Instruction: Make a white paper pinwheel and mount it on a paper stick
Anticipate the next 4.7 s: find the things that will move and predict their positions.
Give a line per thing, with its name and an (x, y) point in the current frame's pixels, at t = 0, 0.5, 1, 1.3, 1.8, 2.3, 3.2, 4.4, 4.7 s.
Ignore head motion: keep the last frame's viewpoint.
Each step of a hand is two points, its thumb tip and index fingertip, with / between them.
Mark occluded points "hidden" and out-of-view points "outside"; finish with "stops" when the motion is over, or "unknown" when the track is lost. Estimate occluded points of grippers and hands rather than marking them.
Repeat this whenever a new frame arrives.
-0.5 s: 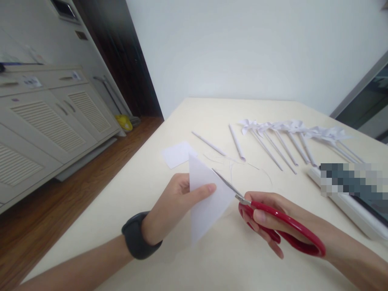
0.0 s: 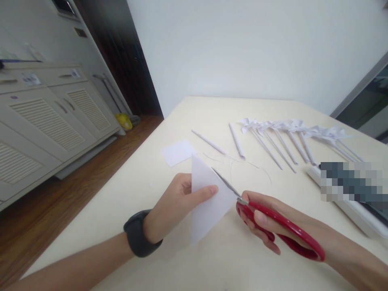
folded white paper sheet: (208, 199) (208, 200) (211, 204) (211, 204) (212, 204) (212, 206) (217, 211) (219, 217) (219, 217)
left hand: (218, 188)/(222, 192) (219, 187)/(224, 190) (222, 192)/(229, 192) (223, 191)/(230, 190) (221, 191)/(226, 196) (222, 193)/(227, 196) (220, 189)/(224, 196) (221, 193)/(222, 204) (222, 193)/(224, 204)
right hand: (253, 215)/(257, 227) (252, 215)/(258, 233) (250, 215)/(246, 226) (249, 215)/(252, 231) (248, 214)/(251, 227) (247, 213)/(247, 227) (249, 211)/(251, 228) (246, 211)/(255, 231) (246, 212)/(257, 235)

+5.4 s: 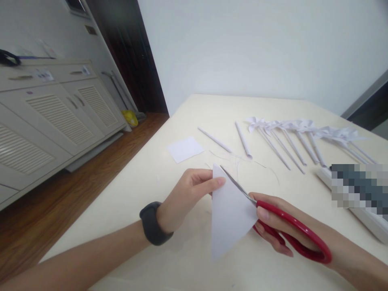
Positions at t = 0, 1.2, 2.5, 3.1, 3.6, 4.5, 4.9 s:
folded white paper sheet: (230, 213) (235, 217) (239, 227) (237, 230) (242, 230) (242, 238) (239, 241)
left hand: (227, 178)/(229, 194) (230, 182)/(225, 201) (233, 186)/(229, 205) (228, 179)/(226, 201) (231, 183)/(223, 206) (233, 189)/(224, 209) (232, 189)/(223, 208)
right hand: (256, 210)/(265, 229) (256, 209)/(263, 224) (258, 208)/(274, 232) (258, 210)/(271, 227) (256, 209)/(267, 228) (252, 213)/(259, 232) (248, 222)/(267, 233)

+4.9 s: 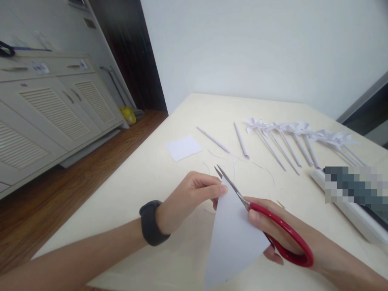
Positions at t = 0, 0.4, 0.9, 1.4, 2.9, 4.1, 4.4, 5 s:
red-handled scissors: (256, 209) (258, 191) (271, 175) (278, 169) (264, 191) (258, 205) stops
folded white paper sheet: (233, 238) (229, 219) (240, 194) (239, 198) (220, 186) (207, 178) (206, 180) (208, 182)
left hand: (228, 189)/(219, 206) (224, 178)/(219, 198) (241, 219)/(244, 224) (226, 188)/(233, 191) (236, 192)/(235, 179) (222, 180)/(222, 165) (224, 182)/(223, 167) (223, 185)/(225, 171)
right hand: (243, 220)/(261, 232) (250, 205)/(256, 208) (259, 192)/(262, 189) (267, 180)/(266, 184) (254, 200)/(263, 206) (254, 213)/(254, 223) (254, 214)/(252, 226) (251, 214)/(253, 227)

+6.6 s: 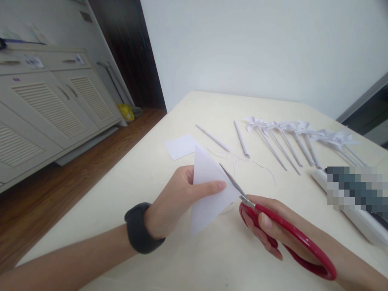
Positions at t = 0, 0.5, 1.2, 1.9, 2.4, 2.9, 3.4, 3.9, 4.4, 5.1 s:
folded white paper sheet: (210, 191) (211, 193) (215, 195) (216, 202) (218, 210) (223, 203) (221, 212) (222, 211) (225, 219) (226, 219)
left hand: (224, 186)/(231, 185) (226, 188)/(230, 186) (226, 189)/(234, 181) (229, 187)/(231, 187) (233, 194)/(235, 194) (229, 183)/(234, 188) (229, 184)/(237, 184) (229, 183)/(236, 186) (230, 184)/(239, 188) (230, 184)/(239, 192)
right hand: (253, 218)/(256, 235) (251, 218)/(258, 236) (250, 216)/(259, 238) (249, 220)/(257, 241) (247, 218)/(254, 238) (246, 214)/(257, 236) (245, 216)/(253, 236) (241, 219)/(254, 241) (246, 214)/(257, 237) (244, 217)/(258, 242)

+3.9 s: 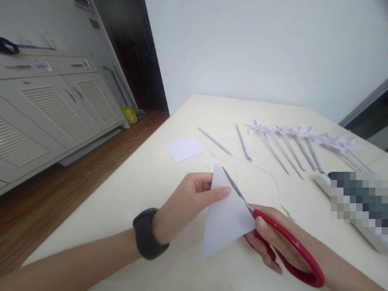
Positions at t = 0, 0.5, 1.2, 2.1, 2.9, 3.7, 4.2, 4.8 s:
red-handled scissors: (259, 217) (260, 216) (259, 215) (260, 216) (259, 216) (258, 216) (261, 210) (249, 197)
folded white paper sheet: (226, 215) (229, 223) (230, 223) (235, 232) (234, 230) (240, 240) (238, 233) (221, 213)
left hand: (233, 187)/(240, 189) (234, 188)/(243, 192) (234, 188)/(243, 196) (233, 190)/(236, 205) (230, 185)/(228, 206) (233, 191)/(230, 212) (231, 189)/(228, 208) (229, 187)/(229, 184)
right hand: (245, 224)/(258, 247) (250, 218)/(261, 242) (248, 222)/(262, 247) (248, 224)/(266, 240) (247, 224)/(262, 243) (244, 226)/(260, 242) (251, 206)/(267, 235) (261, 203)/(248, 193)

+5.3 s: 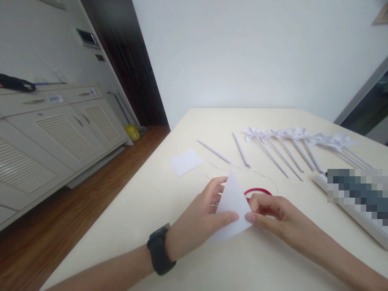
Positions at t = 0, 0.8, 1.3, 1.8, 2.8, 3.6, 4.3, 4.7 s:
folded white paper sheet: (232, 210) (240, 208) (244, 216) (238, 217) (237, 211) (244, 216) (246, 215) (249, 213)
left hand: (240, 217)/(234, 182) (240, 219)/(244, 200) (246, 227)/(250, 208) (244, 222)/(247, 217) (248, 222)/(249, 193) (244, 223)/(251, 215) (242, 232)/(237, 231) (245, 233)/(242, 230)
right hand: (248, 216)/(263, 225) (251, 205)/(253, 207) (251, 209)/(250, 206) (256, 218)/(240, 207) (259, 215)/(229, 202) (247, 216)/(253, 221) (248, 216)/(252, 218) (247, 224)/(245, 223)

